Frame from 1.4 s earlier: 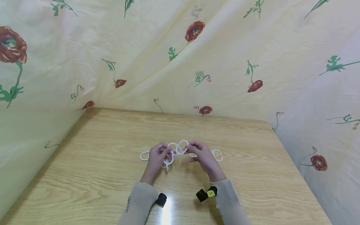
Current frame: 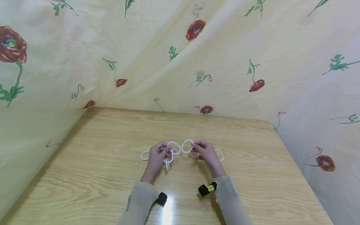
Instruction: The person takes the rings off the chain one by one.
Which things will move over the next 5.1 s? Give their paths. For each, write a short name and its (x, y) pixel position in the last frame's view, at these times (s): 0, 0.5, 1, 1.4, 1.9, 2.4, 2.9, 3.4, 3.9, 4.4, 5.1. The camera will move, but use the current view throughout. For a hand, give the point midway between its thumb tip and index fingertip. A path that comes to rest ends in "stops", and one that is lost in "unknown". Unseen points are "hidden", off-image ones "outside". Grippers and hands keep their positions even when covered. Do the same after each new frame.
chain of white plastic rings: (166, 160) (166, 160) (167, 160) (167, 160) (167, 160) (166, 160) (167, 160) (168, 160) (170, 159) (172, 157) (171, 154)
white plastic ring: (174, 148) (174, 148) (174, 148) (175, 148) (175, 148) (175, 148) (175, 148) (175, 147) (177, 145) (177, 145) (182, 141)
left hand: (177, 148) (177, 148) (178, 148) (178, 148) (178, 148) (178, 148) (177, 148) (178, 148) (180, 147) (185, 153) (182, 149)
right hand: (198, 145) (195, 145) (195, 147) (196, 147) (197, 145) (192, 145) (186, 150) (186, 151) (187, 148) (188, 146) (193, 142)

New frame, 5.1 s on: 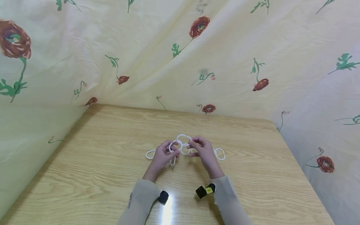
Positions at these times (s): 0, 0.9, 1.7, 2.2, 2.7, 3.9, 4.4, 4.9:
white plastic ring: (184, 140) (187, 140) (187, 142) (187, 143) (187, 144) (186, 149) (185, 151) (185, 152)
left hand: (184, 148) (180, 144) (178, 143) (178, 143) (178, 144) (181, 146) stops

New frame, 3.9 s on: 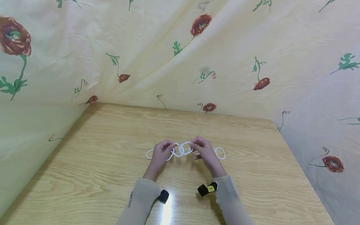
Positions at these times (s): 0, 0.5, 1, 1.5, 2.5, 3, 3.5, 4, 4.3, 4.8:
white plastic ring: (186, 148) (186, 149) (186, 151) (185, 151) (190, 149) (196, 147) (206, 144) (215, 145) (220, 146) (225, 147)
right hand: (195, 145) (194, 145) (194, 147) (193, 147) (198, 144) (205, 141) (215, 139) (223, 139) (228, 141) (234, 142)

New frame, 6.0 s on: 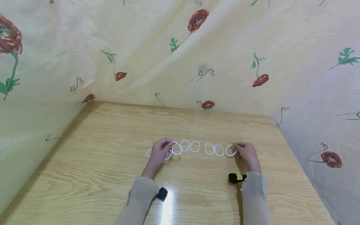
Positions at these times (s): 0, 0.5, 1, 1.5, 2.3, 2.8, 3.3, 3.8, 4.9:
white plastic ring: (184, 146) (184, 146) (184, 146) (180, 145) (174, 143) (174, 143) (174, 143) (174, 143) hidden
white plastic ring: (231, 151) (229, 151) (224, 151) (219, 151) (212, 150) stops
white plastic ring: (195, 146) (195, 146) (195, 147) (190, 145) (183, 144) stops
white plastic ring: (209, 149) (209, 149) (204, 148) (199, 147) (193, 145) stops
white plastic ring: (219, 151) (219, 151) (214, 150) (209, 150) (202, 149) (202, 149) (202, 149) hidden hidden
right hand: (240, 145) (237, 148) (230, 146) (224, 146) (218, 146) (219, 144) (205, 143) (194, 146) (190, 146)

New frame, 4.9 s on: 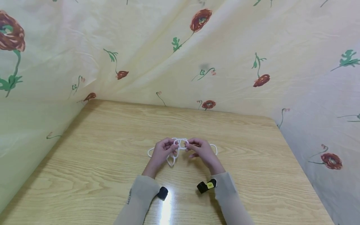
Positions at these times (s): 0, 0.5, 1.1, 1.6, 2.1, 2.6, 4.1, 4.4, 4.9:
chain of white plastic rings: (173, 153) (175, 150) (177, 147) (178, 143) (178, 143) (179, 144) (180, 146) stops
right hand: (191, 145) (191, 144) (192, 141) (196, 138) (199, 138) (199, 138) (201, 137) stops

